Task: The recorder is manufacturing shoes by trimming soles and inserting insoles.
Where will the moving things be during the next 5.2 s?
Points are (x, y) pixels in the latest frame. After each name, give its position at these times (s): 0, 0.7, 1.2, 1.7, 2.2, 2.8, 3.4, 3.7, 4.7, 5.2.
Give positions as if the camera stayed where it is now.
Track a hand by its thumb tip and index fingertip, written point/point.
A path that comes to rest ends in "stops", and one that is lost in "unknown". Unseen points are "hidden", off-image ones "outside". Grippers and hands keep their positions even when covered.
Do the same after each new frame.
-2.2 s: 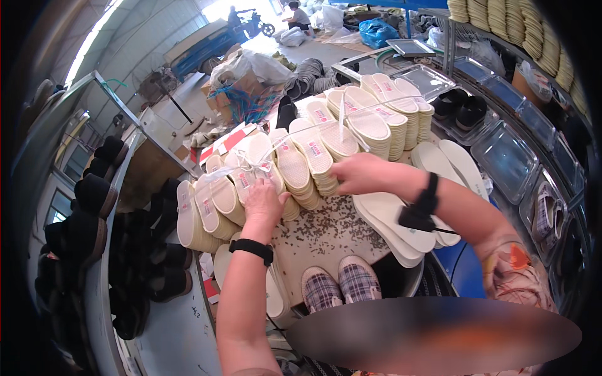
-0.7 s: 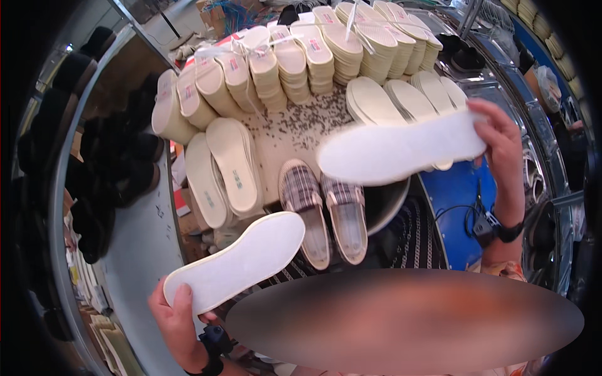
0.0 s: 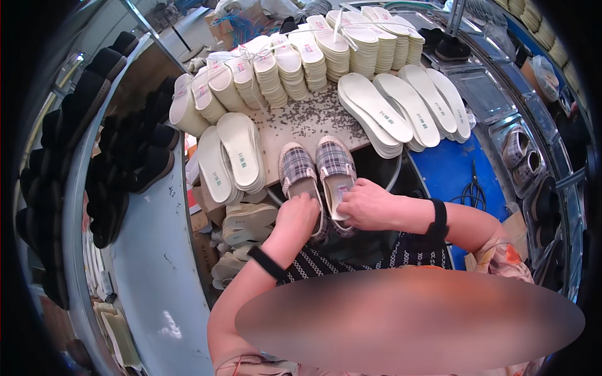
cream insole with pink label: (339, 193) (331, 220) hidden hidden hidden hidden hidden hidden hidden hidden
pair of black slip-on shoes: (444, 44) (444, 44) (444, 44) (444, 44) (428, 33) (457, 27) (329, 165) (324, 177) (324, 191) (300, 245)
black scissors: (472, 191) (472, 191) (472, 191) (472, 191) (472, 191) (472, 191) (472, 191) (472, 191) (483, 177) (363, 198)
left hand: (309, 214)/(307, 210) (291, 219)/(287, 211) (143, 362)/(137, 358) (333, 209)/(331, 199) (342, 222)/(340, 219) (352, 237)/(345, 234) (297, 191)/(319, 186) (291, 194)/(300, 196) (307, 217)/(308, 209) (280, 259)/(281, 240)
right hand: (353, 216)/(346, 209) (346, 198)/(333, 193) (339, 212)/(327, 204) (432, 63)/(428, 60) (419, 32)/(427, 23) (472, 21)/(468, 18) (352, 211)/(357, 206) (352, 241)/(337, 214) (479, 179)/(478, 167) (374, 220)/(366, 188)

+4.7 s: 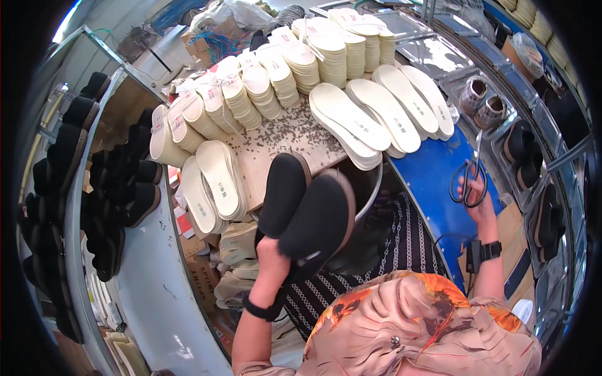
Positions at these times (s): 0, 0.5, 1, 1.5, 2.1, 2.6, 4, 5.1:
pair of black slip-on shoes: (303, 214) (284, 270) (280, 248) (230, 238) (265, 224) (288, 202) stops
black scissors: (471, 175) (340, 220) (359, 234) (362, 223) (470, 181) (423, 229) stops
cream insole with green print: (197, 196) (197, 196) (197, 196) (197, 196) (197, 196) (197, 196) (192, 196) (282, 219)
cream insole with green print: (218, 179) (218, 179) (218, 179) (218, 179) (218, 179) (218, 179) (220, 174) (320, 205)
left hand: (291, 240)/(291, 231) (269, 284)/(267, 265) (263, 267)/(263, 254) (259, 260)/(261, 252) (282, 241)/(284, 236) (256, 218)/(256, 210) (195, 207)/(191, 201) (297, 273)/(292, 260)
right hand: (468, 178)/(465, 164) (355, 239)/(345, 208) (374, 252)/(365, 225) (369, 245)/(365, 221) (464, 181)/(474, 176) (394, 187)/(387, 167) (243, 203)/(239, 198) (373, 223)/(364, 221)

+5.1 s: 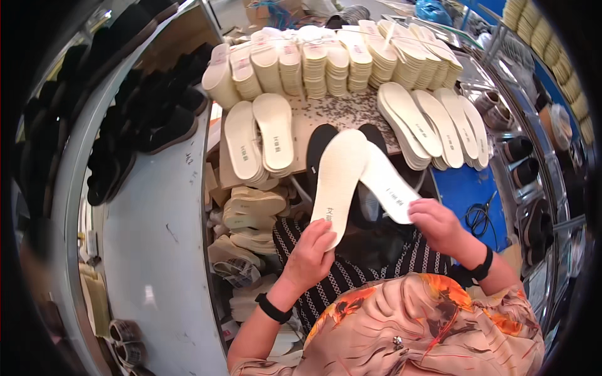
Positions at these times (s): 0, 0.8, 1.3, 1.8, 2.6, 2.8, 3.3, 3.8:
cream insole with green print: (337, 186) (345, 162) (321, 215) (335, 216) (331, 200) (335, 200) (334, 202) hidden
cream insole with green print: (386, 181) (366, 164) (411, 207) (371, 207) (378, 194) (374, 196) (371, 194) (375, 188)
left hand: (333, 246)/(335, 230) (347, 192)/(322, 164) (329, 202)/(322, 212) (332, 189)/(331, 191) (330, 191)/(324, 181) (321, 201)/(323, 178) (347, 197)/(341, 183) (351, 181)/(346, 182)
right hand: (422, 213)/(418, 208) (374, 185)/(375, 153) (392, 204)/(385, 212) (361, 200)/(361, 198) (374, 199)/(370, 195) (372, 206)/(367, 200) (364, 199)/(367, 197) (410, 202)/(395, 187)

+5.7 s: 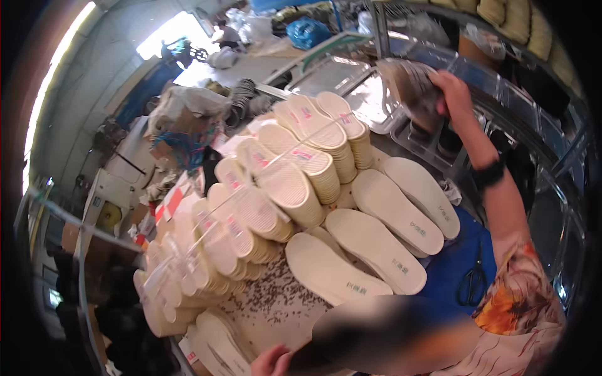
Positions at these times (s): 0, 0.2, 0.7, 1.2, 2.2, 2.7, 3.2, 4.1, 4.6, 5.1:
black scissors: (474, 277) (474, 277) (474, 277) (470, 265) outside outside outside (457, 282) (466, 250) (464, 259)
pair of plaid slip-on shoes: (412, 91) (390, 269) (311, 347) (310, 346) outside outside outside (307, 359) (307, 353) (307, 353)
cream insole with pink label: hidden hidden hidden hidden hidden hidden hidden hidden (282, 190) (297, 153)
cream insole with pink label: hidden hidden hidden hidden hidden hidden hidden hidden (333, 135) (329, 119)
left hand: (282, 354)/(280, 344) (312, 363)/(311, 342) (282, 368)/(267, 363) (308, 354)/(303, 355) outside outside outside (305, 372)/(301, 369) (307, 352)/(301, 339) (329, 173)/(303, 165)
right hand: (421, 75)/(422, 88) (396, 328)/(407, 322) (400, 350)/(401, 326) (469, 272)/(477, 254) outside outside outside (443, 284)/(443, 262) (470, 260)/(474, 244) (343, 146)/(329, 135)

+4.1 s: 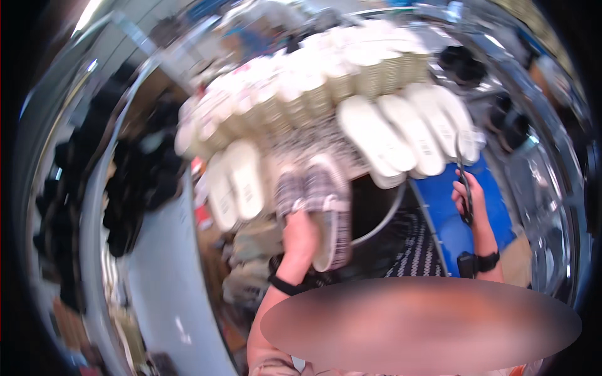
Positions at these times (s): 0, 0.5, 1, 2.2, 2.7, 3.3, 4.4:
pair of plaid slip-on shoes: (315, 209) (318, 204) (318, 204) (318, 204) (318, 204) (318, 205) (159, 311)
cream insole with pink label: hidden (370, 39) (378, 43) (231, 261) (290, 230) (297, 223) hidden
cream insole with pink label: hidden (408, 27) (406, 28) (382, 248) (298, 255) (316, 227) hidden
left hand: (309, 219)/(305, 217) (343, 149)/(337, 147) (393, 69)/(376, 58) (196, 263)/(209, 261) (311, 246)/(311, 242) (307, 248)/(311, 235) (143, 309)/(142, 305)
right hand: (454, 184)/(456, 173) (477, 198)/(483, 189) (408, 61)/(400, 52) (364, 234)/(359, 233) (368, 270)/(349, 249) (342, 242)/(342, 237) (363, 246)/(352, 237)

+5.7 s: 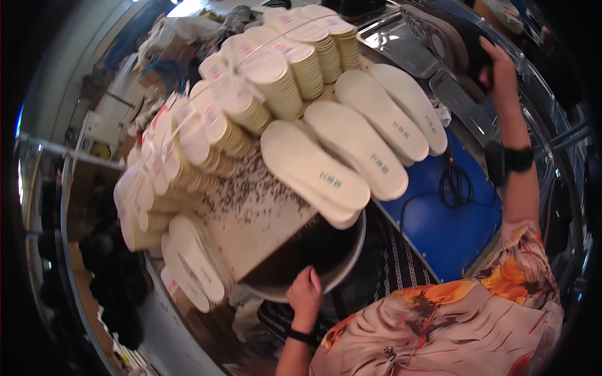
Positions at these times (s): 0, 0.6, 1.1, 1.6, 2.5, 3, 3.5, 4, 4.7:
black scissors: (453, 177) (453, 177) (447, 163) (455, 213) (353, 278) (358, 251) (463, 170) (452, 175) (452, 175)
pair of black slip-on shoes: (451, 47) (285, 284) (282, 267) (285, 310) (274, 315) (237, 319) (260, 291) (275, 266) (275, 266)
cream insole with green print: (315, 164) (315, 164) (315, 164) (315, 164) (315, 164) (315, 164) (315, 164) (315, 164) (205, 190)
cream insole with green print: (357, 149) (357, 149) (357, 149) (357, 149) (357, 149) (357, 149) (357, 149) (357, 150) (376, 123)
left hand: (313, 272)/(311, 268) (261, 280)/(243, 271) (295, 266)/(277, 271) (278, 320)/(267, 305) (268, 329)/(263, 317) (259, 316)/(259, 304) (270, 296)/(268, 289) (344, 246)/(318, 225) (192, 284)/(193, 264)
right hand: (478, 42)/(469, 40) (319, 319)/(310, 302) (450, 176)/(460, 157) (447, 233)/(431, 206) (366, 307)/(353, 288) (361, 284)/(356, 263) (457, 172)/(467, 170) (405, 190)/(395, 177) (421, 163)/(413, 155)

